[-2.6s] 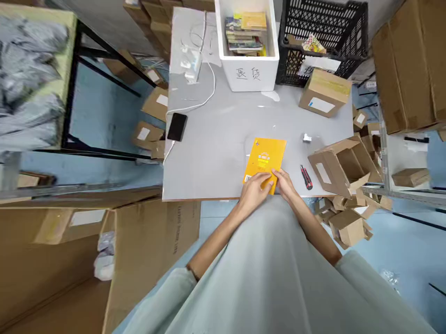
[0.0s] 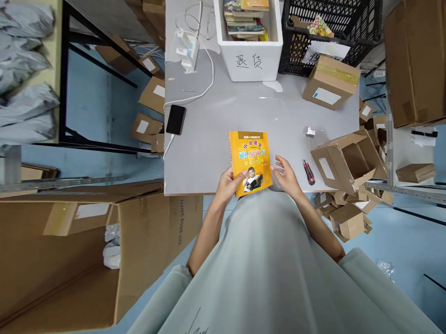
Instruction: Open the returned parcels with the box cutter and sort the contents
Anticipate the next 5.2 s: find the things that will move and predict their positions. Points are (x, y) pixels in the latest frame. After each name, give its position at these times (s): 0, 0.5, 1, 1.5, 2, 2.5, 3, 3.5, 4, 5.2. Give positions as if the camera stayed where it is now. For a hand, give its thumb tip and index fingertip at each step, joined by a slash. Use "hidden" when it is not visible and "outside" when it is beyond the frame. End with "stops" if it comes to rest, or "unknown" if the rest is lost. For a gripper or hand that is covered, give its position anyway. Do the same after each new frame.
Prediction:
yellow children's book: (250, 163) (269, 162) (261, 163) (268, 159) (265, 166) (257, 159) (266, 165) (261, 164) (266, 158) (263, 155)
left hand: (249, 170)/(247, 168) (269, 182)/(265, 167) (254, 168)/(252, 162) (273, 182)/(273, 172) (257, 172)/(258, 167) (262, 168)/(261, 165) (254, 167)/(250, 158) (255, 169)/(255, 165) (271, 179)/(269, 169) (249, 164)/(250, 156)
right hand: (268, 167)/(272, 156) (272, 163)/(266, 161) (276, 164)/(278, 156) (264, 168)/(263, 160) (281, 165)/(274, 163) (263, 174)/(265, 156) (279, 166)/(271, 164) (278, 165)/(274, 157) (268, 161)/(263, 161) (276, 152)/(273, 154)

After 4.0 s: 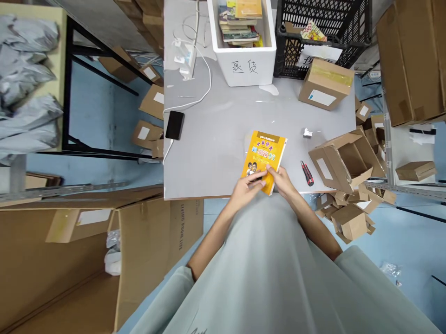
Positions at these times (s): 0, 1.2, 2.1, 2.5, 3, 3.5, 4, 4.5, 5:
yellow children's book: (263, 161) (259, 155) (229, 8) (217, 8) (214, 19) stops
open empty cardboard box: (343, 161) (343, 161) (343, 161) (343, 161) (343, 161) (343, 161) (339, 158) (375, 196) (363, 200)
left hand: (267, 181)/(265, 171) (245, 166)/(246, 159) (218, 9)/outside (228, 30)/(224, 25) (264, 121)/(265, 128) (302, 161)/(300, 162) (336, 138)/(331, 142) (402, 185)/(396, 183) (360, 180)/(350, 177)
right hand: (263, 163)/(259, 163) (271, 154)/(269, 156) (250, 21)/(250, 13) (243, 83)/(243, 78) (285, 156)/(283, 153) (357, 200)/(353, 198) (349, 182)/(347, 177) (395, 224)/(390, 220) (379, 211)/(372, 210)

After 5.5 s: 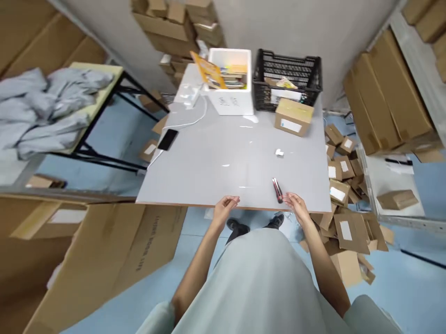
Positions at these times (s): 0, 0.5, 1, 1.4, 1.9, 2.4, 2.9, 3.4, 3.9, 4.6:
sealed cardboard parcel with yellow tape: (293, 117) (293, 117) (293, 117) (293, 117) (293, 117) (293, 117) (293, 117) (289, 117) (280, 122) (229, 166)
crumpled white paper scrap: (279, 153) (279, 153) (279, 153) (279, 153) (277, 156) (293, 168) (283, 160) (276, 127) (267, 135) (205, 191)
left hand: (240, 197)/(236, 201) (191, 208)/(196, 209) (231, 166)/(230, 169) (264, 143)/(261, 146) (274, 145)/(275, 152) (293, 160)/(292, 166) (284, 158)/(283, 159) (274, 116)/(272, 116) (267, 124)/(265, 125) (197, 179)/(200, 174)
right hand: (288, 194)/(286, 194) (244, 192)/(246, 192) (279, 173)/(280, 175) (279, 151)/(282, 151) (276, 157)/(278, 153) (292, 171)/(295, 170) (296, 158)/(297, 156) (300, 126)/(306, 126) (291, 131)/(295, 127) (236, 183)/(247, 180)

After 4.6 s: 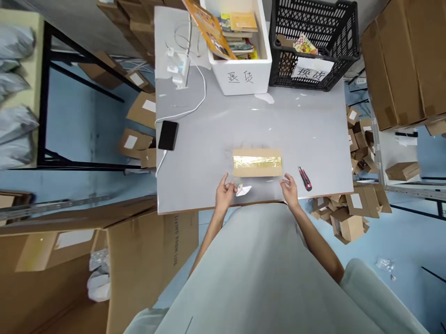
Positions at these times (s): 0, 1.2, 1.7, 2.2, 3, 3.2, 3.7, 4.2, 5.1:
sealed cardboard parcel with yellow tape: (257, 162) (257, 162) (257, 162) (257, 162) (257, 162) (257, 162) (257, 163) (261, 172) (261, 167)
crumpled white paper scrap: (243, 190) (338, 184) (393, 190) hidden hidden hidden hidden hidden hidden
left hand: (235, 181)/(230, 173) (337, 187)/(332, 173) (387, 188)/(388, 178) (387, 189)/(390, 184) (286, 169)/(279, 166) (244, 168)/(240, 166) (238, 179)/(236, 172) (238, 174)/(238, 168) (241, 181)/(237, 175)
right hand: (278, 180)/(282, 173) (341, 185)/(339, 180) (392, 194)/(382, 194) (397, 205)/(397, 204) (322, 177)/(319, 180) (294, 173)/(293, 173) (280, 171)/(279, 168) (282, 166)/(280, 164) (286, 173)/(284, 168)

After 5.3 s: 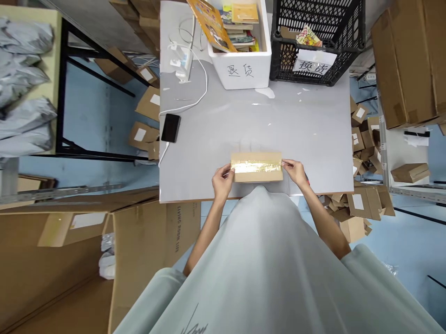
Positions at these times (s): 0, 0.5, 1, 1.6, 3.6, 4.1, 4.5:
sealed cardboard parcel with yellow tape: (256, 167) (256, 169) (254, 159) (254, 161) (266, 168) (266, 162) (269, 159)
left hand: (232, 169)/(231, 165) (233, 171)/(227, 164) (237, 163)/(237, 159) (235, 171)/(232, 164) (264, 171)/(256, 158) (264, 164)/(250, 150) (265, 172)/(258, 160)
right hand: (281, 164)/(279, 161) (280, 165)/(278, 162) (273, 161)/(272, 152) (275, 169)/(276, 161) (291, 153)/(291, 152) (284, 156)/(281, 152) (282, 167)/(282, 155)

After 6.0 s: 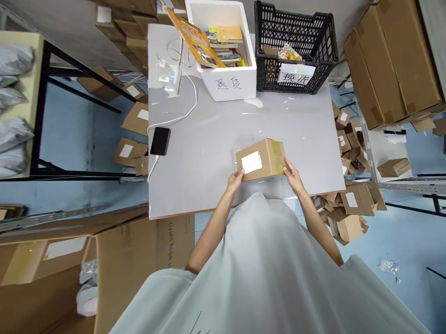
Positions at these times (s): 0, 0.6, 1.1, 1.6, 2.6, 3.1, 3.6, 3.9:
sealed cardboard parcel with yellow tape: (261, 160) (234, 167) (254, 162) (263, 165) (255, 174) (256, 175) (250, 171) (242, 171)
red and black box cutter: (297, 178) (297, 178) (297, 178) (297, 178) (297, 178) (290, 176) (277, 172) (271, 168)
left hand: (246, 168)/(245, 173) (215, 180)/(214, 176) (258, 180)/(251, 170) (260, 185)/(242, 157) (235, 180)/(233, 175) (234, 184)/(232, 177) (227, 182)/(228, 174) (219, 182)/(218, 173)
right hand: (282, 167)/(282, 157) (253, 175)/(253, 168) (274, 172)/(274, 170) (281, 167)/(279, 168) (283, 178)/(283, 178) (289, 174)/(291, 172) (275, 166)/(276, 165) (266, 168)/(270, 161)

